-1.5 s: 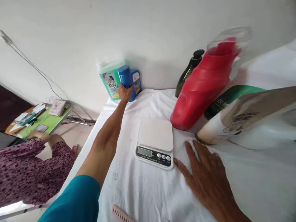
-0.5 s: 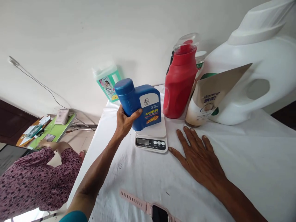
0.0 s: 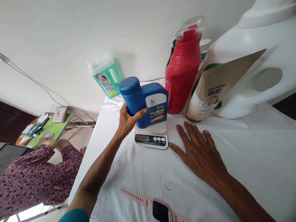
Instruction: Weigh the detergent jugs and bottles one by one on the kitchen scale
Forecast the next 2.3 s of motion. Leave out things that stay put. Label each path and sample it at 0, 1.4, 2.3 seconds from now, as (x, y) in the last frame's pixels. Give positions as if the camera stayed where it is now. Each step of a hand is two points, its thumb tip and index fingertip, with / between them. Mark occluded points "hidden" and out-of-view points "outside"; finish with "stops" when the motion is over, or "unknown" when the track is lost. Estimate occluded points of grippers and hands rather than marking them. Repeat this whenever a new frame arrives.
left hand: (147, 109)/(140, 100) (121, 118)/(126, 119) (124, 118)/(128, 120)

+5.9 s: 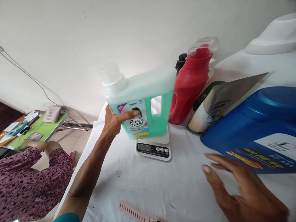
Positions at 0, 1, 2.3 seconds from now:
translucent green detergent jug: (142, 105) (165, 106) (163, 105)
left hand: (137, 111)/(134, 104) (143, 117)/(143, 98) (110, 101)/(105, 99)
right hand: (196, 164)/(199, 149) (181, 154)/(184, 139) (192, 165)/(194, 156)

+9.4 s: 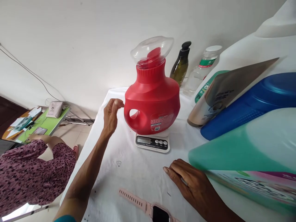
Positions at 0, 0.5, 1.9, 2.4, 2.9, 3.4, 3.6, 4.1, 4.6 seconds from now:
red detergent jug: (152, 101) (153, 98) (112, 80) stops
beige conditioner tube: (222, 94) (222, 94) (222, 94) (222, 94) (207, 91) (152, 93) (149, 97) stops
left hand: (116, 100)/(123, 105) (136, 98)/(129, 111) (102, 76)/(104, 83) (209, 109)/(196, 86) (212, 96)/(203, 95) (162, 103)/(159, 100) (156, 105)/(155, 103) (151, 108)/(150, 104) (125, 115)/(128, 119)
right hand: (166, 167)/(176, 180) (166, 165)/(169, 173) (164, 163)/(172, 176) stops

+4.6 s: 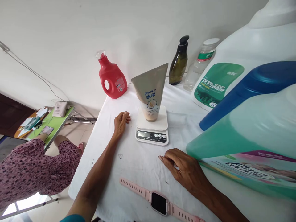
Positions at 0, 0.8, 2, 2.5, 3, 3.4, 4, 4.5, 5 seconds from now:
beige conditioner tube: (151, 93) (151, 93) (128, 68) (129, 66) stops
dark olive pump bottle: (179, 64) (179, 64) (179, 64) (179, 64) (179, 66) (173, 68) (148, 97) (149, 102) (148, 102)
left hand: (126, 111)/(129, 115) (128, 113)/(129, 115) (136, 78)/(131, 80) (139, 76)/(127, 77) (194, 50)/(184, 42) (181, 54)/(175, 54) (158, 85)/(155, 83) (160, 91)/(156, 89) (119, 110)/(124, 112)

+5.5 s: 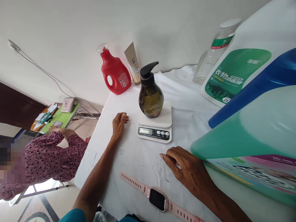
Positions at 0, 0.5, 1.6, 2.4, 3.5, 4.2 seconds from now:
translucent green detergent jug: (252, 143) (252, 143) (252, 143) (252, 143) (252, 143) (294, 113)
dark olive pump bottle: (151, 97) (151, 97) (143, 95) (129, 76) (133, 72) (133, 72)
left hand: (124, 113)/(127, 115) (125, 113)/(127, 115) (153, 104)/(148, 100) (136, 80)/(127, 80) (287, 178)/(240, 87) unknown
right hand: (164, 154)/(173, 165) (163, 154)/(171, 164) (163, 155)/(169, 162) (164, 154)/(172, 164) (166, 153)/(164, 154) (167, 155)/(166, 161)

